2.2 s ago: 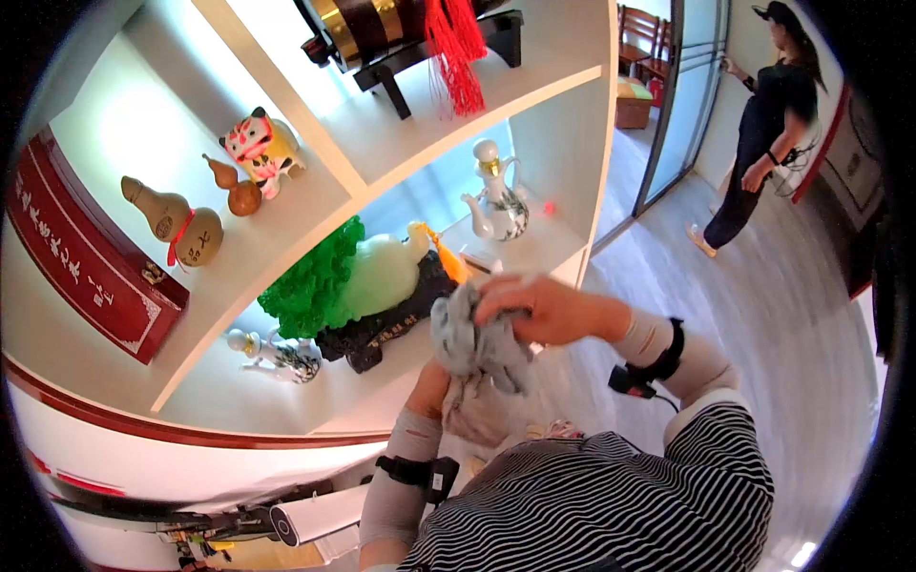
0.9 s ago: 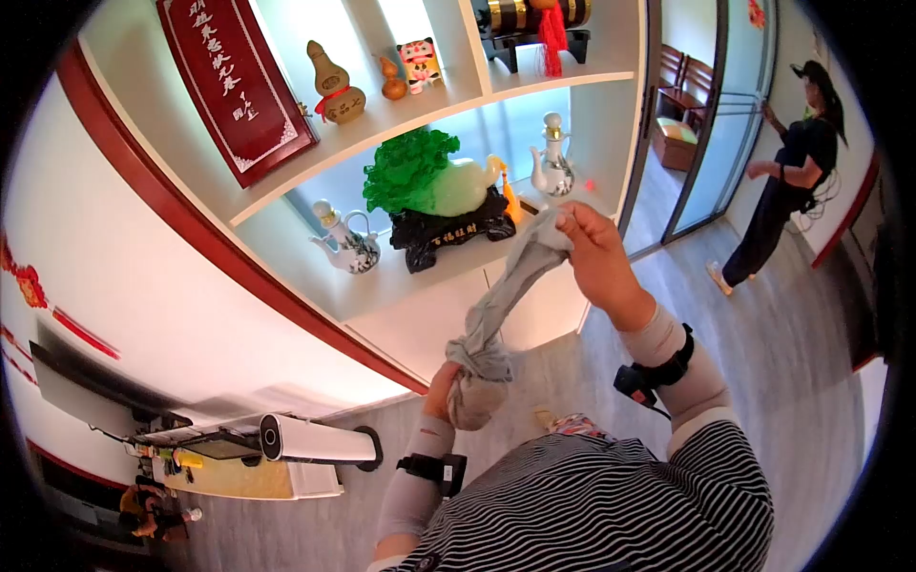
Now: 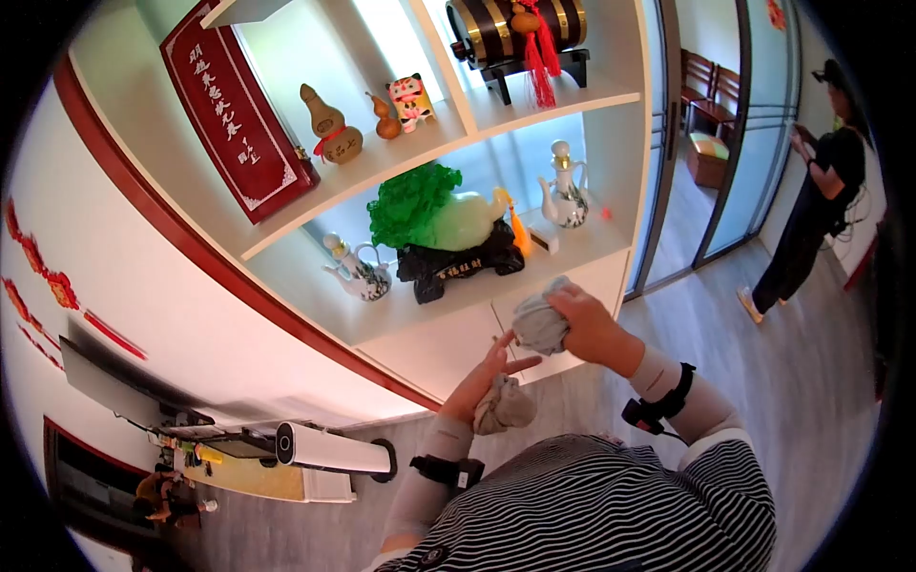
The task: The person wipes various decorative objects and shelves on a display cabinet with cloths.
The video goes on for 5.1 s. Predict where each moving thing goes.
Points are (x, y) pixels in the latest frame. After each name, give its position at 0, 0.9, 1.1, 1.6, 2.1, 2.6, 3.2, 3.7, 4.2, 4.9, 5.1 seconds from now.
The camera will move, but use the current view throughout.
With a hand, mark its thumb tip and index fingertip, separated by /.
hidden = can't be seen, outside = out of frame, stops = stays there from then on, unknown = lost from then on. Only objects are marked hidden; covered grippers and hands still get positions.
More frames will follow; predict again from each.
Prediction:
grey cleaning cloth: (541, 320) (523, 76) (487, 105) (483, 93) (483, 94) (486, 96) (485, 94) (486, 95) (583, 11) (626, 85) outside
beige cleaning cloth: (504, 406) (410, 236) (408, 230) (403, 219) (404, 220) hidden hidden hidden hidden hidden hidden
left hand: (504, 352)/(518, 342) (410, 186)/(396, 169) (423, 165)/(405, 156) (423, 161)/(408, 163) (421, 159)/(403, 162) (421, 161)/(401, 160) (423, 159)/(414, 158) (431, 166)/(413, 153) (427, 168)/(406, 147) stops
right hand: (556, 333)/(541, 305) (538, 111)/(539, 65) (503, 132)/(487, 105) (491, 109)/(484, 98) (490, 110)/(484, 99) (492, 106)/(485, 97) (494, 108)/(484, 95) (496, 115)/(487, 100) (610, 14)/outside (624, 61)/(615, 56) outside

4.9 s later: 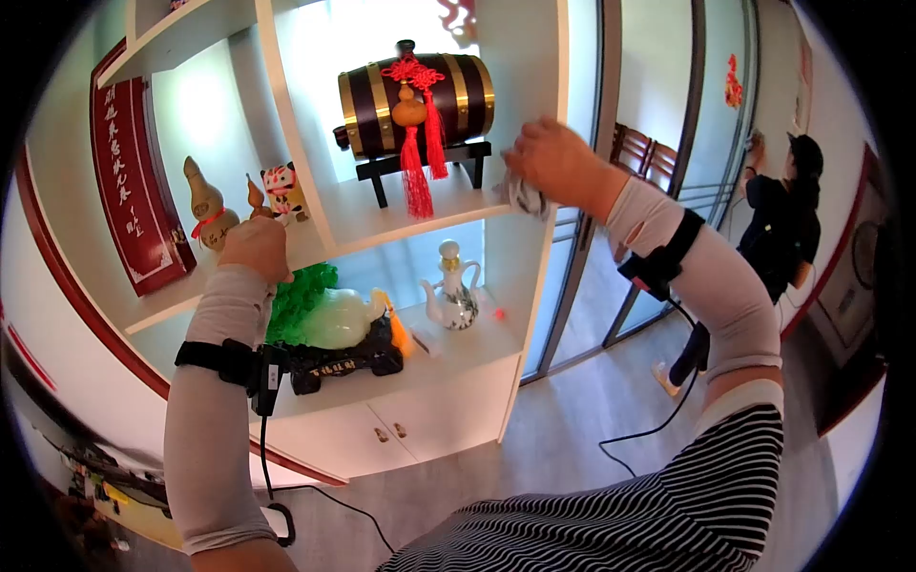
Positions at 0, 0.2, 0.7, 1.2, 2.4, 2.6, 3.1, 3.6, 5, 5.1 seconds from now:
grey cleaning cloth: (525, 192) (514, 56) (511, 175) (502, 175) (466, 10) (460, 17) (458, 35) (497, 49) outside outside
left hand: (284, 279)/(269, 250) (282, 276)/(268, 245) (276, 273)/(267, 233) (281, 275)/(264, 233) (280, 282)/(260, 256) (280, 283)/(260, 259) (281, 276)/(266, 260) (270, 265)/(268, 257) (281, 278)/(266, 255) (281, 280)/(266, 256)
right hand: (529, 161)/(520, 154) (528, 46)/(529, 39) (531, 142)/(509, 135) (516, 151)/(505, 144) outside outside (471, 23)/(465, 13) (523, 29)/(516, 26) outside outside

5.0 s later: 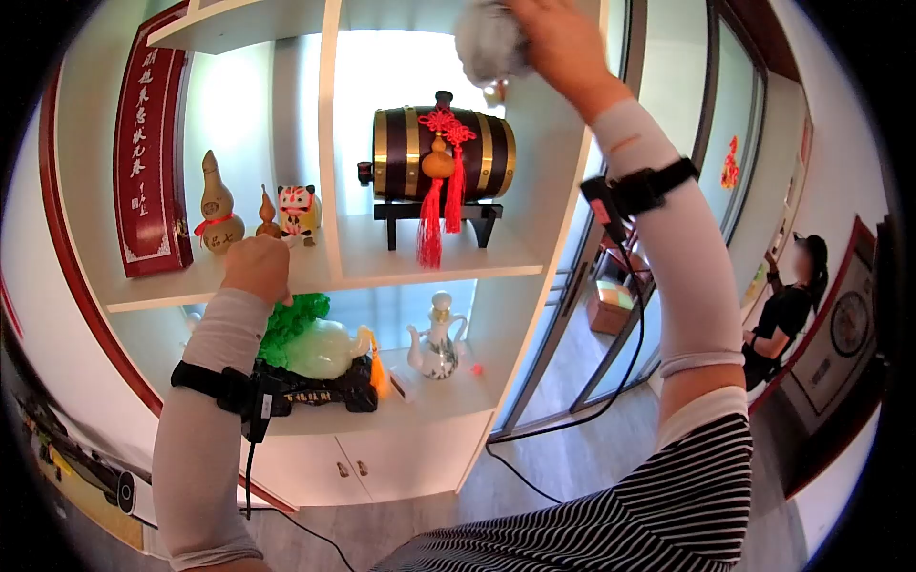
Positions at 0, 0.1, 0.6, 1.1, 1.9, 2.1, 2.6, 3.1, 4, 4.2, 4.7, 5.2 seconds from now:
grey cleaning cloth: (490, 43) (547, 46) (388, 21) (577, 21) (563, 258) (547, 275) (497, 245) (474, 274) (423, 246) (415, 240) hidden hidden
right hand: (530, 26)/(515, 2) (581, 45)/(567, 12) outside (617, 14)/outside (592, 247)/(578, 217) (578, 268)/(563, 241) (524, 241)/(525, 236) (497, 272)/(489, 252) (418, 273)/(427, 250) (419, 260)/(428, 248) (415, 245)/(419, 242) (429, 240)/(438, 240)

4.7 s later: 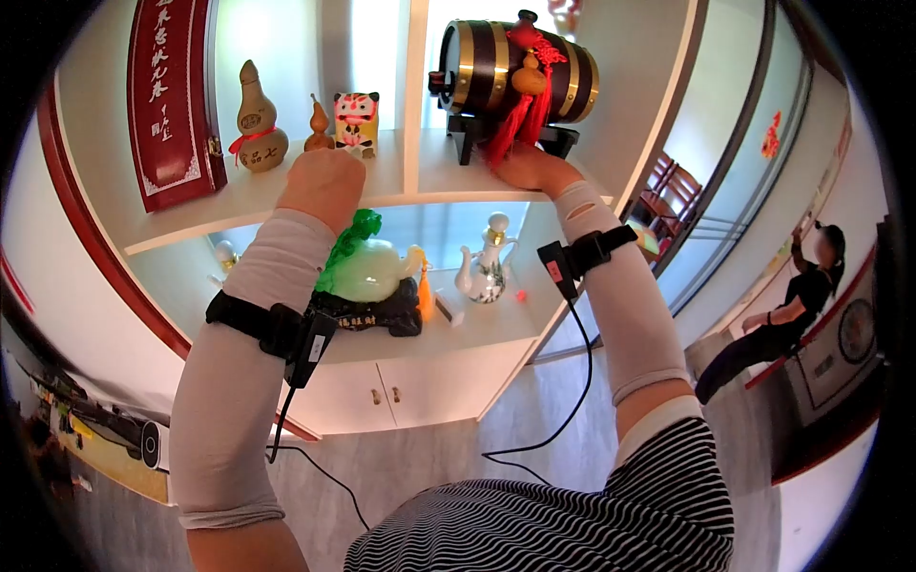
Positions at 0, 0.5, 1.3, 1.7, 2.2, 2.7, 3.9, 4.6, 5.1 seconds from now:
right hand: (485, 162)/(486, 160) (494, 159)/(500, 160) (502, 182)/(498, 169) (488, 172)/(492, 170) (478, 158)/(483, 160) (471, 164)/(485, 159) (491, 163)/(493, 160) (484, 149)/(488, 138) (488, 144)/(491, 121)

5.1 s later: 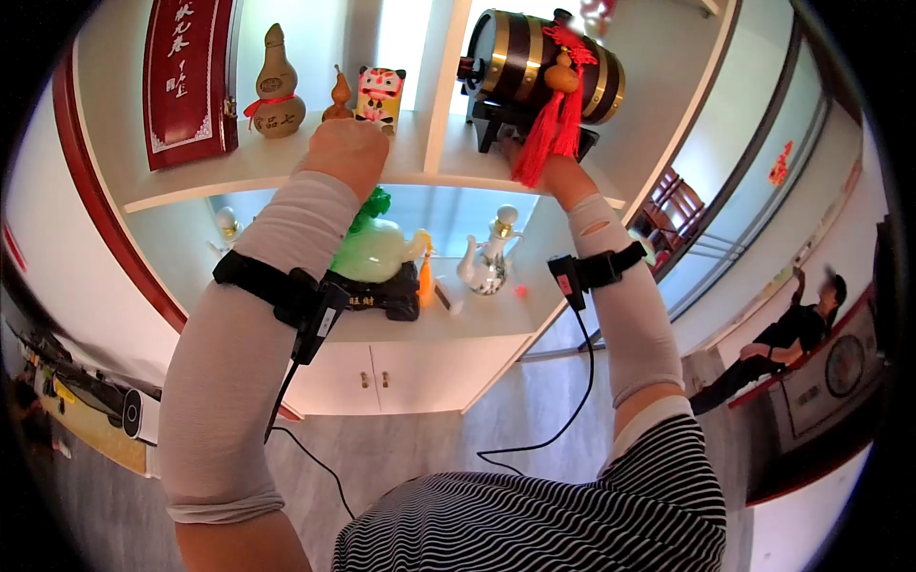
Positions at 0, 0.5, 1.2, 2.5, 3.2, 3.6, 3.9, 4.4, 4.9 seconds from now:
grey cleaning cloth: hidden (530, 168) (572, 161) (567, 176) (485, 171) (466, 161) (537, 182) (615, 166) (590, 165)
right hand: (511, 135)/(516, 113) (560, 208)/(562, 198) (601, 196)/(601, 179) (582, 174)/(601, 151) (507, 196)/(494, 151) (481, 185)/(478, 137) (557, 205)/(559, 165) (613, 186)/(626, 159) (597, 185)/(598, 165)

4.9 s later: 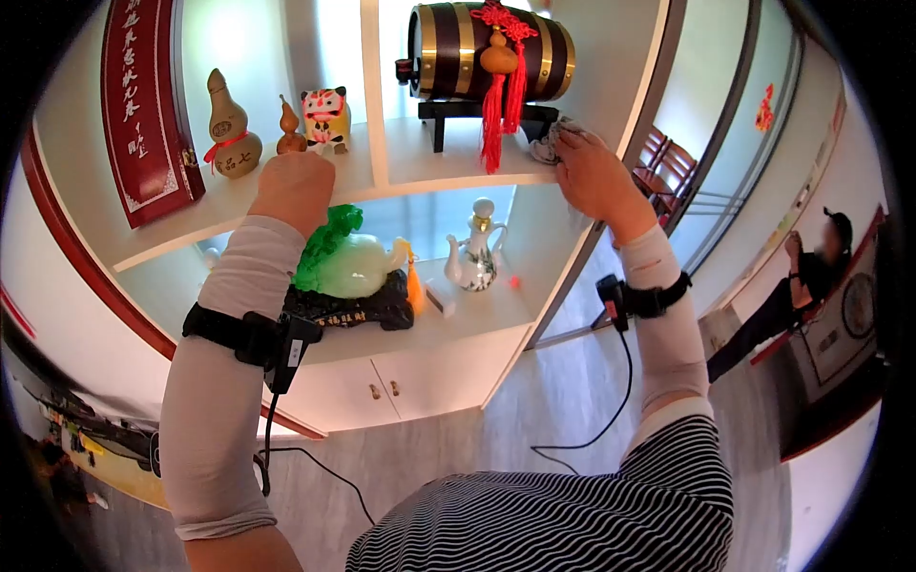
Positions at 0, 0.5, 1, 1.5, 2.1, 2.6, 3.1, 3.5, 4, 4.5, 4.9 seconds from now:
grey cleaning cloth: (551, 143) (567, 122) (563, 131) (566, 121) (560, 131) (559, 133) (558, 135) hidden hidden hidden hidden
left hand: (317, 216)/(310, 188) (315, 219)/(305, 191) (316, 217)/(305, 193) (314, 216)/(308, 191) (313, 217)/(304, 192) (314, 219)/(306, 195) (312, 221)/(306, 195) (312, 221)/(306, 194) (309, 220)/(303, 194) (308, 214)/(302, 194) (436, 229)/(427, 201)
right hand: (562, 163)/(560, 142) (567, 149)/(558, 135) (571, 151)/(549, 137) (552, 139)/(536, 133) (571, 156)/(554, 138) (570, 148)/(553, 136) (569, 151)/(564, 135) (560, 148)/(540, 143) (553, 152)/(553, 152) (548, 143)/(548, 146) (543, 146)/(546, 151)

